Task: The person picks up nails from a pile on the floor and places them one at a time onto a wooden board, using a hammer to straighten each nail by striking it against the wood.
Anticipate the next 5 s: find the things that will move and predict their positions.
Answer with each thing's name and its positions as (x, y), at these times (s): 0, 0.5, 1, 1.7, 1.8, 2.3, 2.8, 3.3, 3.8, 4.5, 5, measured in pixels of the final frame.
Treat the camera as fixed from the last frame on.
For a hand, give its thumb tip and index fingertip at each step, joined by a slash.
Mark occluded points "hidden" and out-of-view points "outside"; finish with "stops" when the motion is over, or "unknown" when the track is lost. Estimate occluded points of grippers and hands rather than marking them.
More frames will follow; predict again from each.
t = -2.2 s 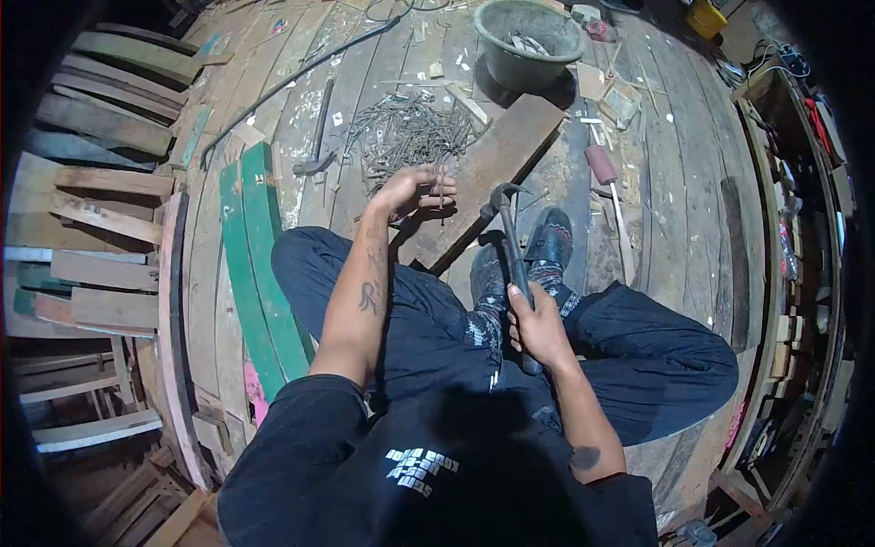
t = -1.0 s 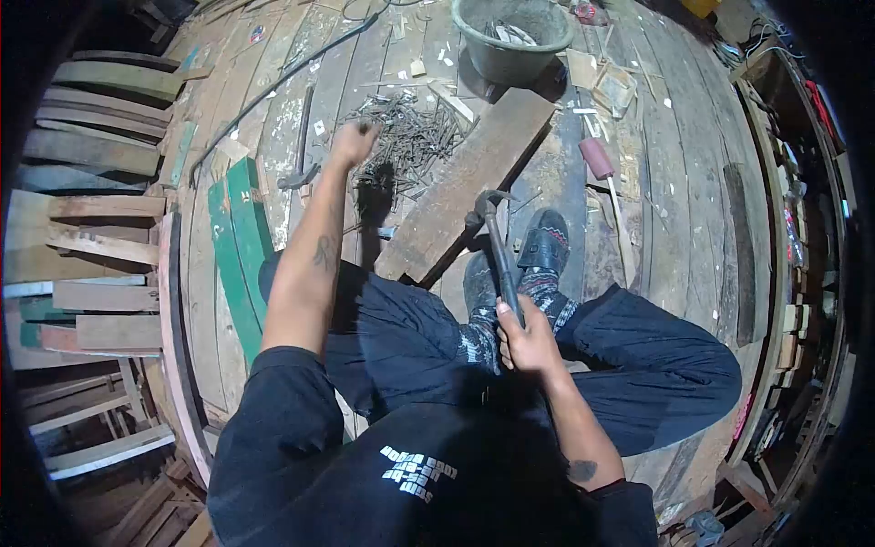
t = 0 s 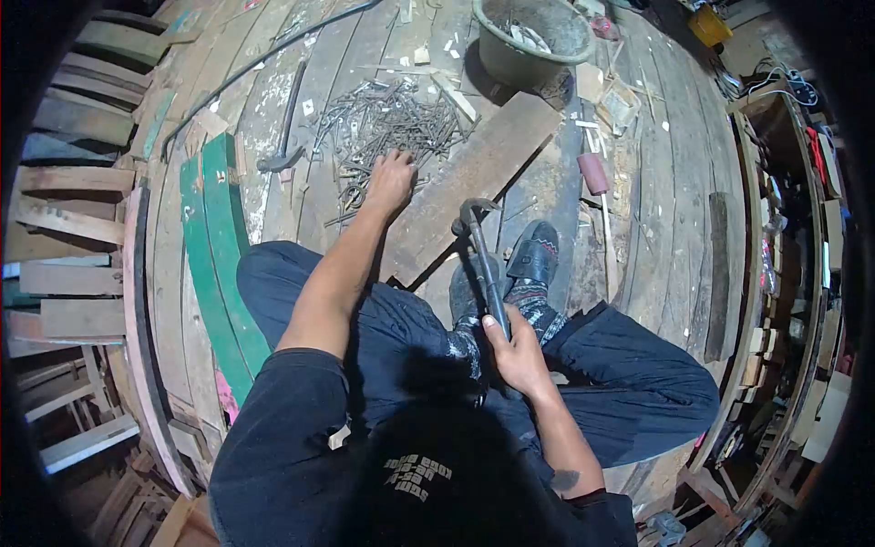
claw hammer: (489, 283) (503, 294) (520, 303) (522, 300) (520, 300) (516, 301) (514, 301) (537, 247) (508, 263) (502, 252) (499, 262)
long metal nail: hidden (436, 166) (440, 199) (448, 196) (449, 197) (455, 194) (462, 200) stops
left hand: (407, 176)/(412, 174) (437, 177)/(438, 158) (419, 203)/(415, 192) (443, 203)/(434, 197) (441, 204)/(435, 198) (447, 203)/(442, 196) (437, 205)/(437, 199) (445, 205)/(443, 197) stops
right hand: (488, 318)/(493, 309) (498, 323)/(492, 329) (511, 324)/(507, 333) (514, 317)/(506, 324) (515, 316)/(506, 324) (510, 317)/(506, 330) (509, 316)/(505, 330) (526, 300)/(527, 281) (509, 296)/(517, 281) (500, 295)/(512, 274) (499, 297)/(509, 281)

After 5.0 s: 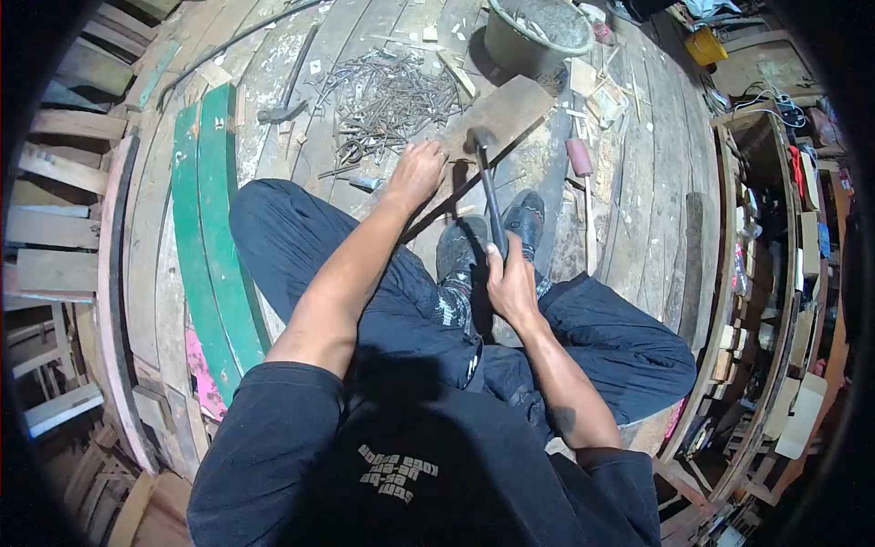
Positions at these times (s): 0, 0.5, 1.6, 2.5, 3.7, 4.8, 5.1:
claw hammer: (495, 213) (505, 205) (487, 211) (490, 203) (503, 193) (537, 196) (515, 197)
left hand: (443, 167)/(443, 157) (445, 158)/(438, 149) (444, 161)/(439, 151) (443, 164)/(440, 153) (441, 162)/(440, 152) (431, 143)/(419, 130) (441, 155)/(422, 137)
right hand: (494, 246)/(503, 234) (505, 241)/(512, 226) (488, 238)/(498, 227) (487, 231)/(499, 225) (496, 226)/(505, 217) (523, 222)/(527, 218) (510, 226)/(512, 224)

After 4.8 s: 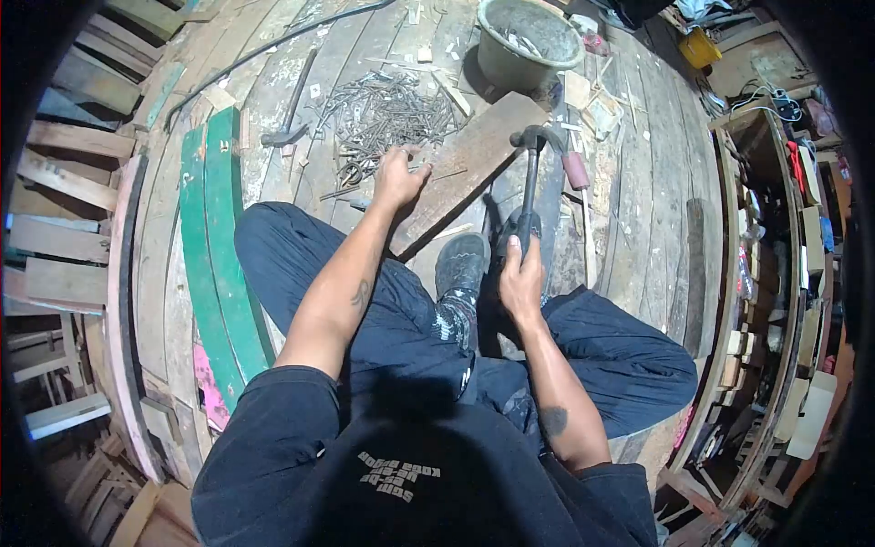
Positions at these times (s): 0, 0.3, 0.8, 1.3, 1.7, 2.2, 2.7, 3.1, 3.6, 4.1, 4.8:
claw hammer: (528, 212) (507, 214) (484, 218) (484, 216) (501, 205) (483, 221) (487, 217) (559, 220) (562, 231) (549, 230) (479, 226)
long metal nail: (447, 175) (448, 173) (445, 173) (448, 175) (449, 177) (446, 174) (447, 176) (449, 171) (463, 104) hidden hidden
left hand: (426, 164)/(415, 151) (437, 175)/(418, 158) (441, 178)/(419, 163) (441, 179)/(420, 164) (441, 181)/(418, 165) (440, 180)/(416, 164) (441, 177)/(418, 162) (440, 176)/(435, 166) (471, 119)/(458, 121) (421, 22)/(410, 13) (371, 153)/(375, 143)
right hand: (515, 238)/(519, 234) (502, 242)/(506, 240) (485, 248)/(495, 242) (485, 250)/(495, 240) (496, 243)/(505, 230) (485, 253)/(495, 248) (486, 246)/(499, 245) (546, 236)/(532, 242) (554, 239)/(538, 247) (539, 240)/(529, 253) (474, 255)/(479, 262)

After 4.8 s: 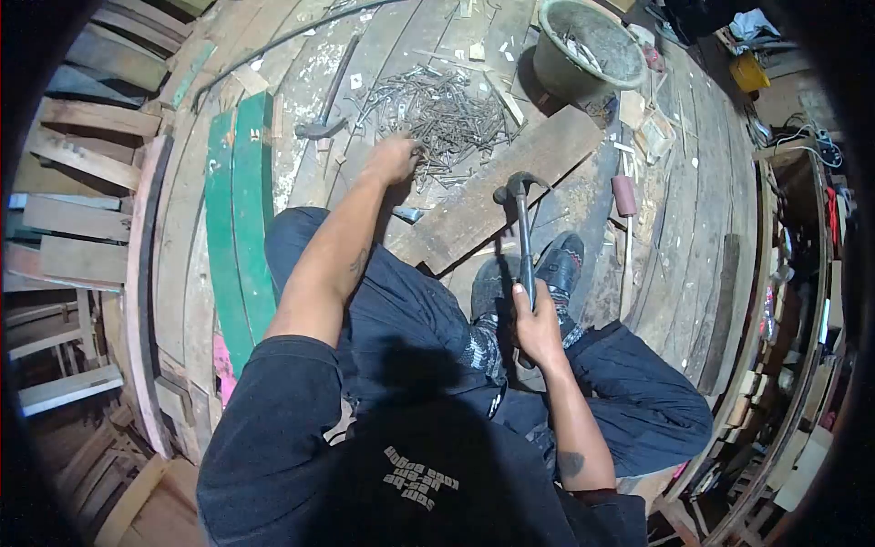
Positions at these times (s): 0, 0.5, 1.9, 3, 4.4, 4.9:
claw hammer: (526, 256) (525, 251) (562, 263) (556, 259) (538, 260) (536, 255)
left hand: (415, 157)/(420, 147) (432, 156)/(433, 152) (485, 207)/(489, 196) (492, 201)/(489, 190) (485, 197)/(477, 190) (485, 200)/(477, 191)
right hand: (518, 288)/(521, 292) (519, 286)/(526, 281) (554, 283)/(547, 288) (547, 284)/(540, 287) (531, 295)/(538, 281) (530, 298)/(539, 277)

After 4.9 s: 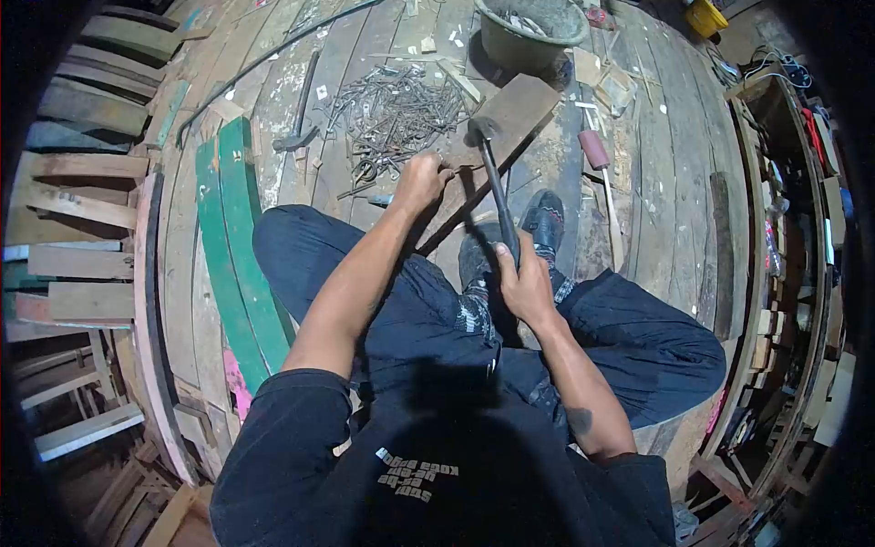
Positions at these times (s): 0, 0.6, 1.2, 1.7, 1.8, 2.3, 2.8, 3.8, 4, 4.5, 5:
claw hammer: (502, 206) (501, 201) (511, 197) (496, 213) (500, 200) (509, 196) (500, 191) (499, 201) (504, 185) (500, 195) (493, 204)
right hand: (503, 247)/(510, 228) (501, 247)/(511, 235) (511, 237)/(516, 225) (498, 247)/(509, 240) (502, 237)/(510, 229) (509, 231)/(514, 227) (501, 223)/(509, 216) (501, 230)/(513, 223) (502, 223)/(513, 216) (501, 226)/(511, 224) (496, 233)/(509, 234)

